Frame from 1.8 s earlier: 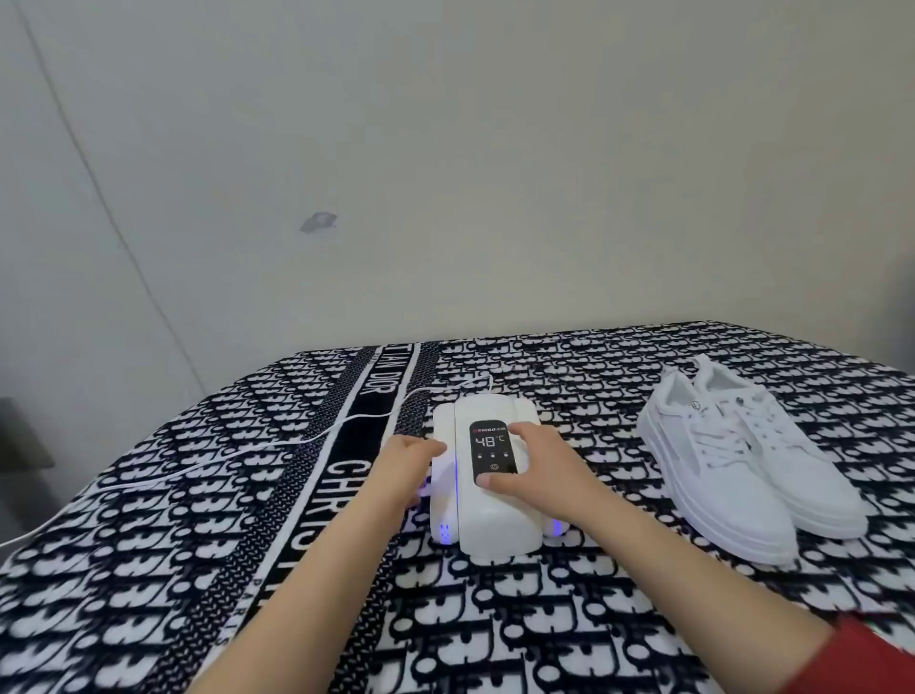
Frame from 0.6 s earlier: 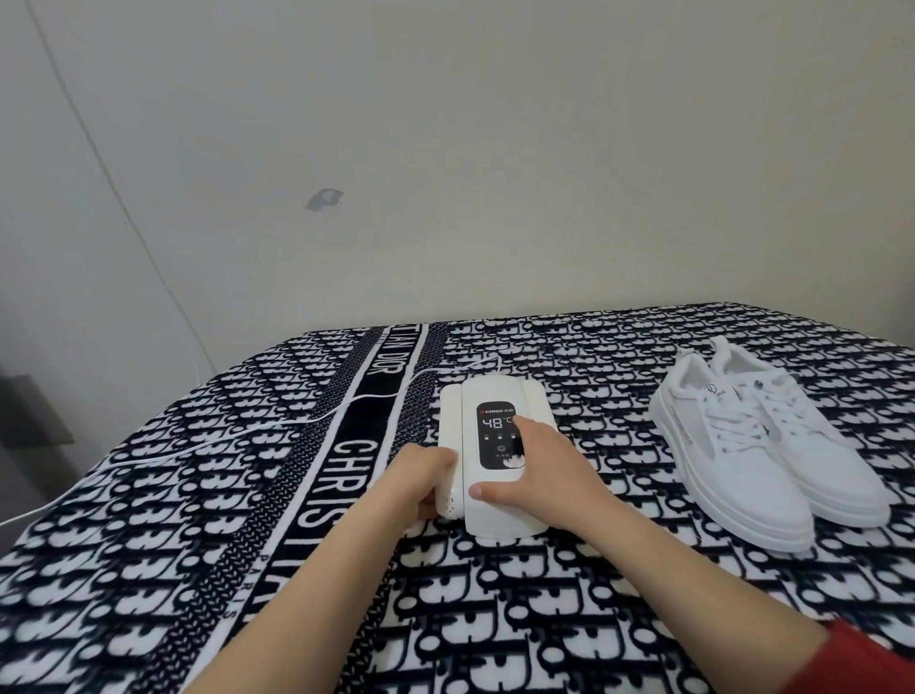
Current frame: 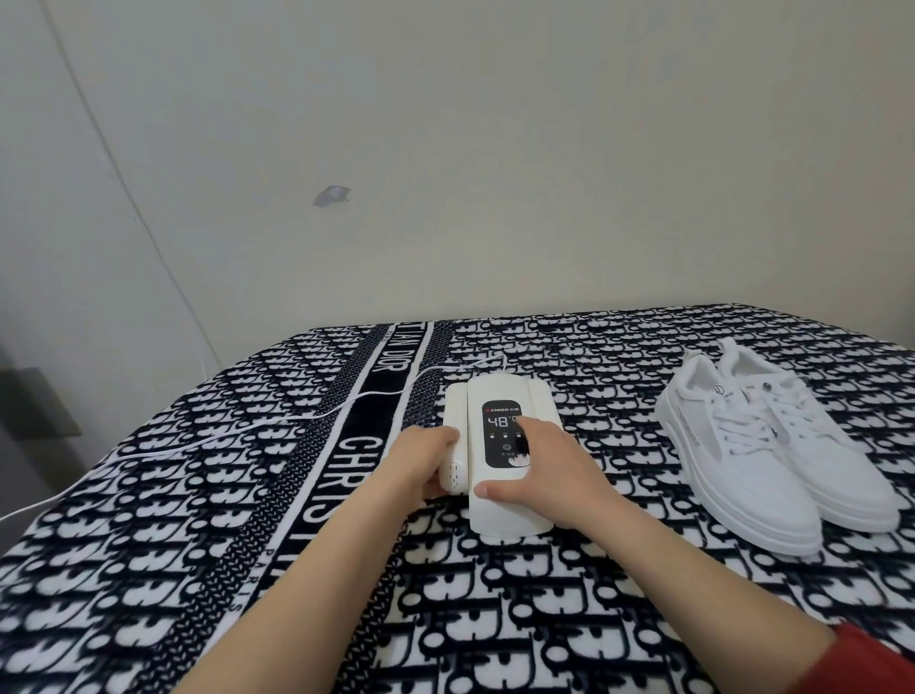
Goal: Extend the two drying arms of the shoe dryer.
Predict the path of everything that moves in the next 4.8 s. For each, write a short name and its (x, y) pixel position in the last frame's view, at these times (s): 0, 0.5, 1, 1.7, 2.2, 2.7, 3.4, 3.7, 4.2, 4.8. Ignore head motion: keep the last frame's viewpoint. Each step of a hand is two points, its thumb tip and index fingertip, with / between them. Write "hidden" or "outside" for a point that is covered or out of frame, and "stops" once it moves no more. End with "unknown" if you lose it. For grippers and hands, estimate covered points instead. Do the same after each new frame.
white shoe dryer arm: (455, 438) (454, 426) (454, 415) (454, 395) (452, 396) (452, 392) (454, 366) (454, 359) (455, 348) (455, 341)
left hand: (456, 436)/(460, 444) (449, 419)/(460, 425) (443, 401)/(453, 414) (435, 377)/(446, 387) (434, 435)/(432, 394) (463, 423)/(448, 370) (460, 358)/(449, 328) (461, 338)/(454, 317) (459, 307)/(451, 295) (458, 289)/(455, 288)
right hand: (471, 487)/(508, 420) (470, 487)/(512, 411) (471, 488)/(507, 430) (471, 486)/(507, 418) (513, 409)/(515, 392) (516, 402)/(515, 415) (515, 401)/(512, 415) (514, 401)/(508, 405) (517, 399)/(512, 407) (519, 395)/(506, 396)

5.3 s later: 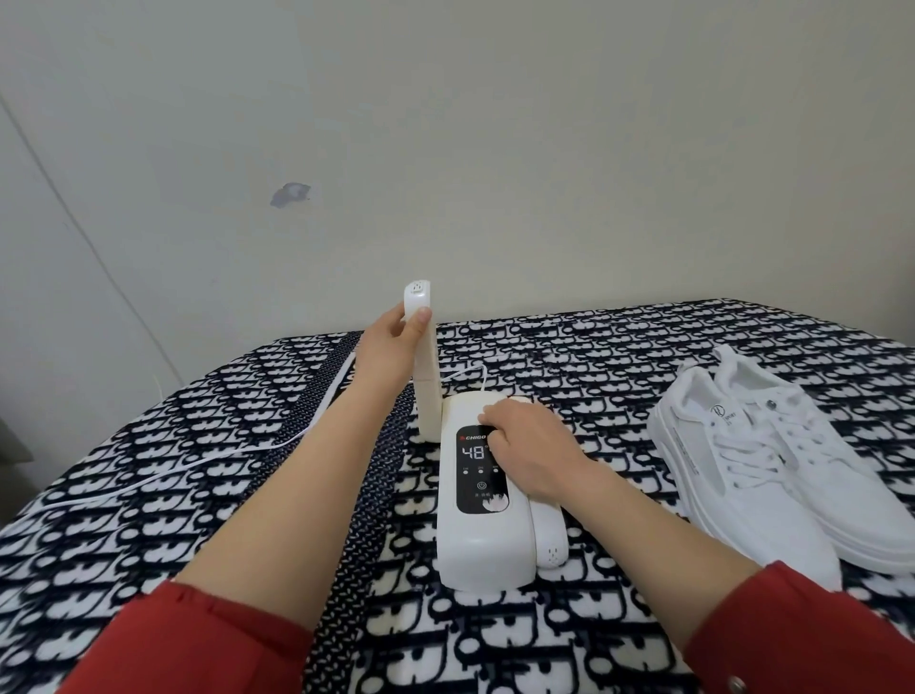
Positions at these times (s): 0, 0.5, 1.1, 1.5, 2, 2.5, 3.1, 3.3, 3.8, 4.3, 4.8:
white shoe dryer arm: (546, 509) (546, 509) (546, 509) (542, 501) (542, 497) (543, 491) (544, 478) (546, 475) (543, 456) (542, 434) (537, 418)
left hand: (422, 307)/(423, 304) (455, 394)/(414, 358) (521, 503)/(462, 435) (535, 523)/(465, 440) (536, 525)/(479, 448) (531, 522)/(482, 449) (536, 526)/(491, 457) (536, 524)/(493, 459) (535, 525)/(481, 443) (538, 525)/(481, 447) (529, 490)/(475, 434)
right hand: (500, 427)/(489, 431) (549, 429)/(535, 397) (553, 514)/(549, 467) (547, 578)/(541, 480) (552, 565)/(539, 477) (547, 548)/(543, 462) (550, 510)/(545, 435) (547, 497)/(543, 435) (540, 458)/(544, 410) (540, 437)/(541, 388) (540, 416)/(539, 373)

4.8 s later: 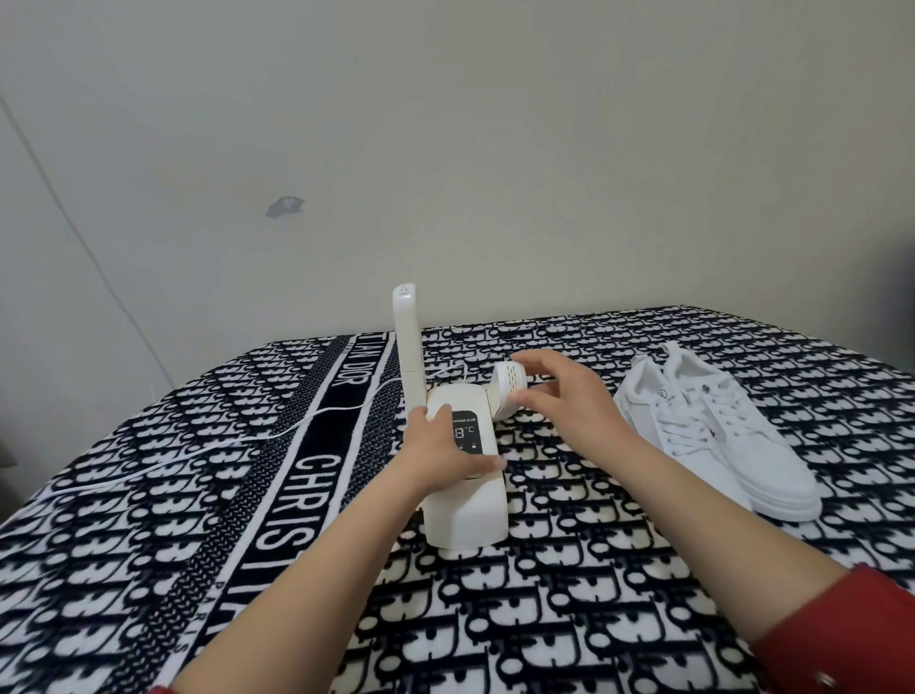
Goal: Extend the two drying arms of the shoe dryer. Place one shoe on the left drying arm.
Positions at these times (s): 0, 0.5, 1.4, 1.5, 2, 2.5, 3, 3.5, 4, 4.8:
white shoe dryer arm: (505, 389) (505, 379) (496, 359) (496, 356) (493, 347) (491, 343) (488, 339) (488, 340) (512, 330) (512, 330)
white sneaker: (681, 434) (681, 434) (681, 434) (681, 434) (681, 434) (681, 434) (681, 434) (681, 434) (681, 434) (681, 456)
left hand: (502, 460)/(456, 417) (451, 402)/(452, 418) (451, 401)/(456, 409) (452, 401)/(456, 409) (450, 400)/(452, 415) (447, 400)/(449, 419) (446, 401)/(452, 413) (452, 397)/(461, 404) (450, 393)/(463, 374) (597, 414)/(599, 397)
right hand: (510, 395)/(509, 359) (510, 385)/(508, 351) (504, 330)/(502, 313) (503, 323)/(503, 305) (499, 303)/(500, 288) (497, 289)/(497, 279) (497, 281)/(496, 276) (499, 280)/(505, 272) (515, 359)/(521, 338) (661, 424)/(684, 382)

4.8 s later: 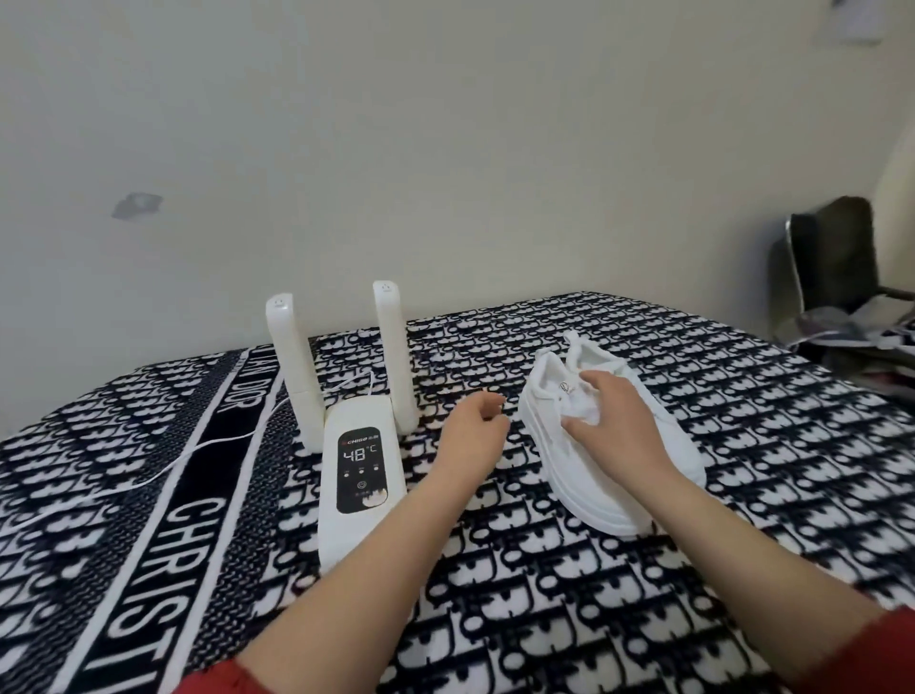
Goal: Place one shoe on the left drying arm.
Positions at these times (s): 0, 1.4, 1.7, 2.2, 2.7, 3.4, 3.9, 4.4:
white sneaker: (583, 446) (567, 403) (549, 395) (522, 420) (480, 453) (472, 458) (480, 449) (482, 450)
left hand: (501, 416)/(503, 397) (513, 326)/(512, 341) (484, 322)/(481, 339) (478, 350)/(494, 347) (488, 407)/(493, 373) (463, 337)/(464, 353) (448, 370)/(469, 364) (423, 369)/(466, 342)
right hand: (562, 419)/(580, 373) (554, 404)/(600, 353) (544, 387)/(564, 373) (561, 382)/(505, 386) (522, 404)/(474, 414) (514, 410)/(469, 424) (521, 412)/(479, 425) (515, 412)/(474, 430)

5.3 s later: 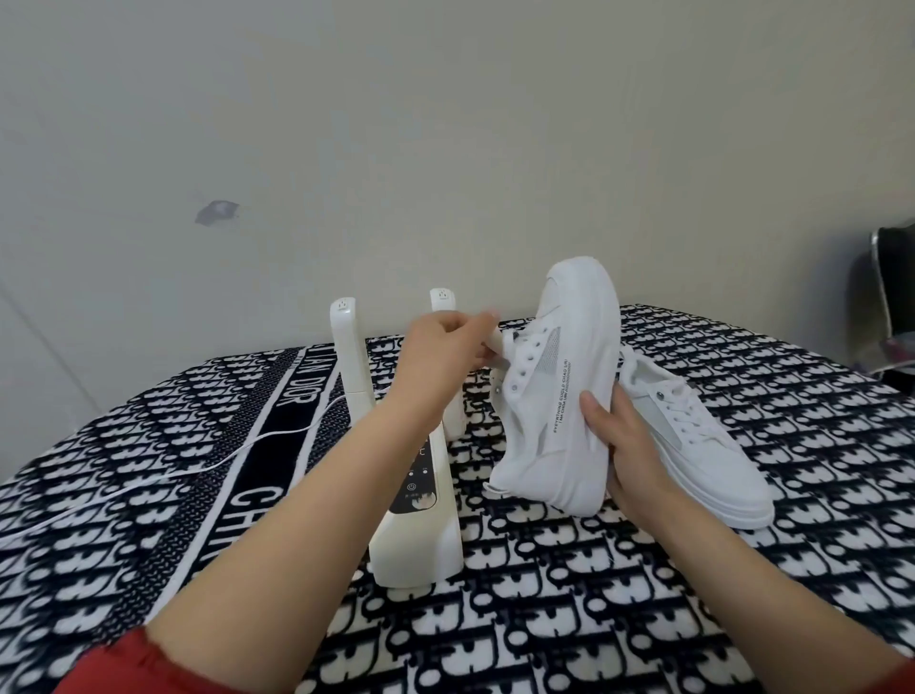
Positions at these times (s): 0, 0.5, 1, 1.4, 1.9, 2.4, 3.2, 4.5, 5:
white sneaker: (560, 389) (558, 333) (547, 302) (505, 250) (466, 201) (454, 240) (455, 255) (459, 324) (461, 332)
left hand: (492, 323)/(497, 342) (483, 330)/(479, 331) (473, 306)/(467, 307) (437, 259)/(446, 260) (399, 216)/(414, 211) (393, 248)/(402, 246) (389, 261)/(397, 259) (397, 337)/(404, 343) (398, 367)/(395, 369)
right hand: (575, 392)/(572, 362) (570, 381)/(595, 312) (561, 357)/(579, 289) (524, 294)/(543, 233) (487, 241)/(507, 185) (473, 267)/(486, 215) (471, 282)/(480, 234) (476, 353)/(479, 295) (475, 370)/(479, 299)

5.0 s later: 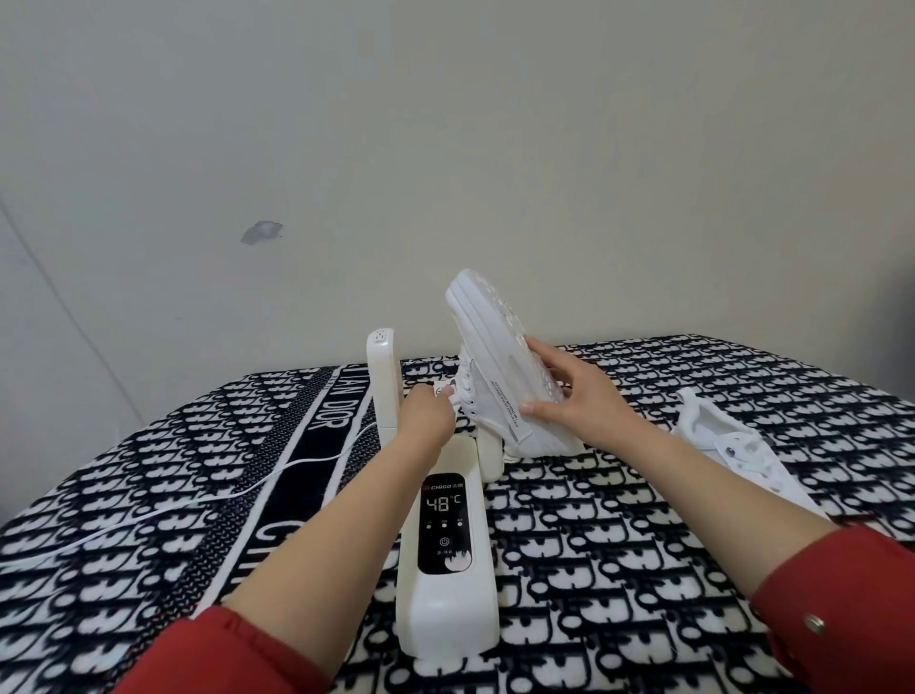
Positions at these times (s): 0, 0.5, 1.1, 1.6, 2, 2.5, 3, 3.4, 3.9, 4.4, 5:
white sneaker: (503, 368) (508, 372) (508, 379) (507, 385) (508, 387) (518, 389) (509, 382) (495, 381) (499, 388) stops
left hand: (434, 401)/(430, 401) (464, 276)/(459, 293) (487, 291)/(470, 290) (493, 296)/(477, 298) (496, 304)/(478, 304) (521, 306)/(498, 302) (484, 319)/(472, 311) (443, 450)/(446, 450) (439, 430)/(446, 426) (456, 425)/(458, 420) (453, 440)/(458, 431)
right hand: (518, 412)/(525, 334) (518, 415)/(527, 339) (520, 423)/(526, 351) (520, 427)/(526, 358) (520, 430)/(529, 362) (514, 441)/(548, 365) (496, 461)/(560, 386) (487, 455)/(542, 384) (494, 390)/(513, 338) (492, 392)/(512, 337) (492, 398)/(513, 342)

